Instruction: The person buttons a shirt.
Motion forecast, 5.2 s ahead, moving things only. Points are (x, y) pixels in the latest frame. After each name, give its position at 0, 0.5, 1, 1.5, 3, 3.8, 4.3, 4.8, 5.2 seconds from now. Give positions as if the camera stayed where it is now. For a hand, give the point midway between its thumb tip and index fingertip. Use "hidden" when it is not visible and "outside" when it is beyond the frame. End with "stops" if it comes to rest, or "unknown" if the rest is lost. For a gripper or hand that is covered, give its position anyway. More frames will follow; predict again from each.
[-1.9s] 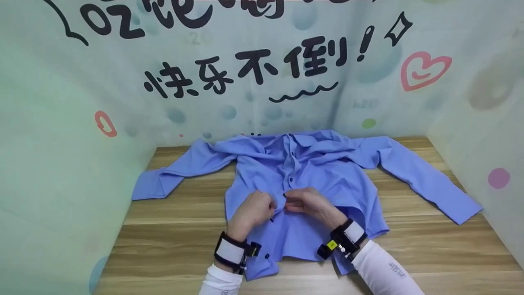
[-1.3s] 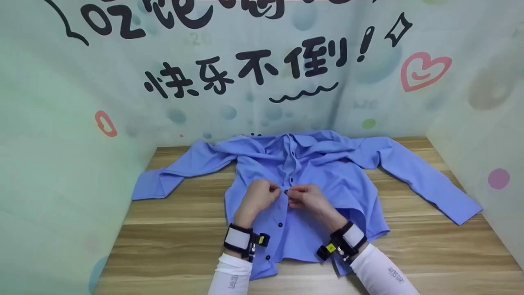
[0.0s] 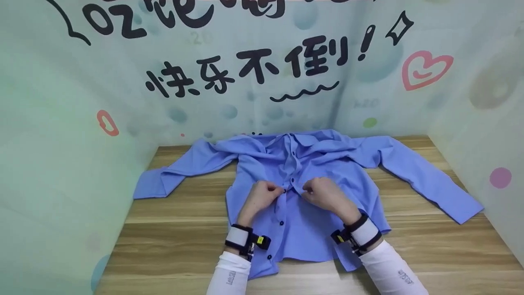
right hand: (305, 190) (313, 192) (305, 186) (294, 178) stops

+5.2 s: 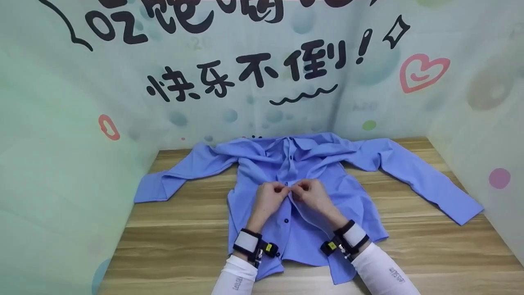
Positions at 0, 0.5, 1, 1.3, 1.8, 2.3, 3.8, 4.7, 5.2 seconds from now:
left hand: (287, 183) (282, 181) (286, 183) (286, 183) (288, 185) (279, 199) (281, 211) (272, 198) (283, 204)
right hand: (291, 183) (298, 180) (289, 183) (291, 183) (292, 185) (296, 193) (286, 183) (288, 186) (281, 189)

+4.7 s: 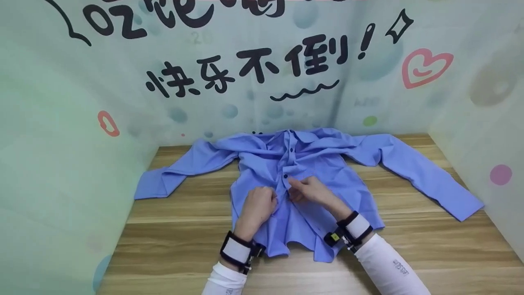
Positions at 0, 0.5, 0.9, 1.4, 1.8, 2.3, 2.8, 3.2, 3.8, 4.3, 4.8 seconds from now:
left hand: (273, 194) (284, 200) (286, 209) (274, 191) (279, 191) (281, 191) (276, 188) (278, 189) (282, 188) (285, 186) (286, 186)
right hand: (288, 182) (282, 185) (283, 190) (283, 190) (285, 189) (285, 189) (294, 201) (300, 201) (297, 187) (292, 182) (291, 182)

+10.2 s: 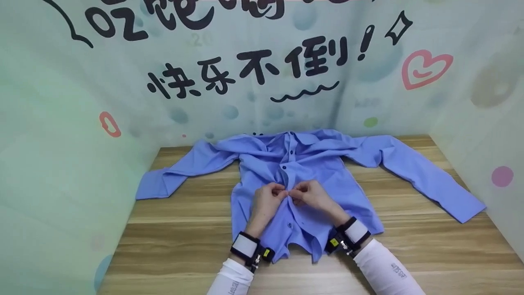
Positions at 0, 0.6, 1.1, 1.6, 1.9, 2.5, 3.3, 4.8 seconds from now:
left hand: (285, 184) (287, 187) (285, 188) (285, 187) (283, 187) (284, 194) (283, 220) (277, 202)
right hand: (288, 189) (289, 186) (288, 188) (288, 189) (289, 189) (290, 196) (289, 193) (279, 194)

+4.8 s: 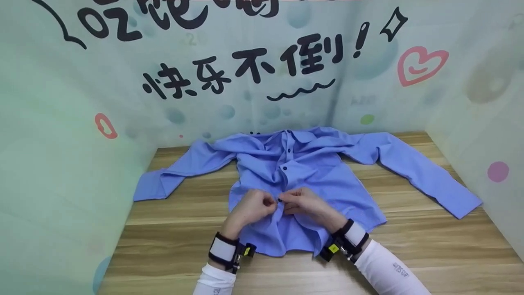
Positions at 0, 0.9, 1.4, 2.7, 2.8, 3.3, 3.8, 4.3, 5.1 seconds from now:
left hand: (274, 201) (278, 194) (274, 196) (283, 197) (284, 196) (286, 192) stops
right hand: (276, 193) (279, 191) (290, 206) (300, 194) (299, 194) (292, 188) stops

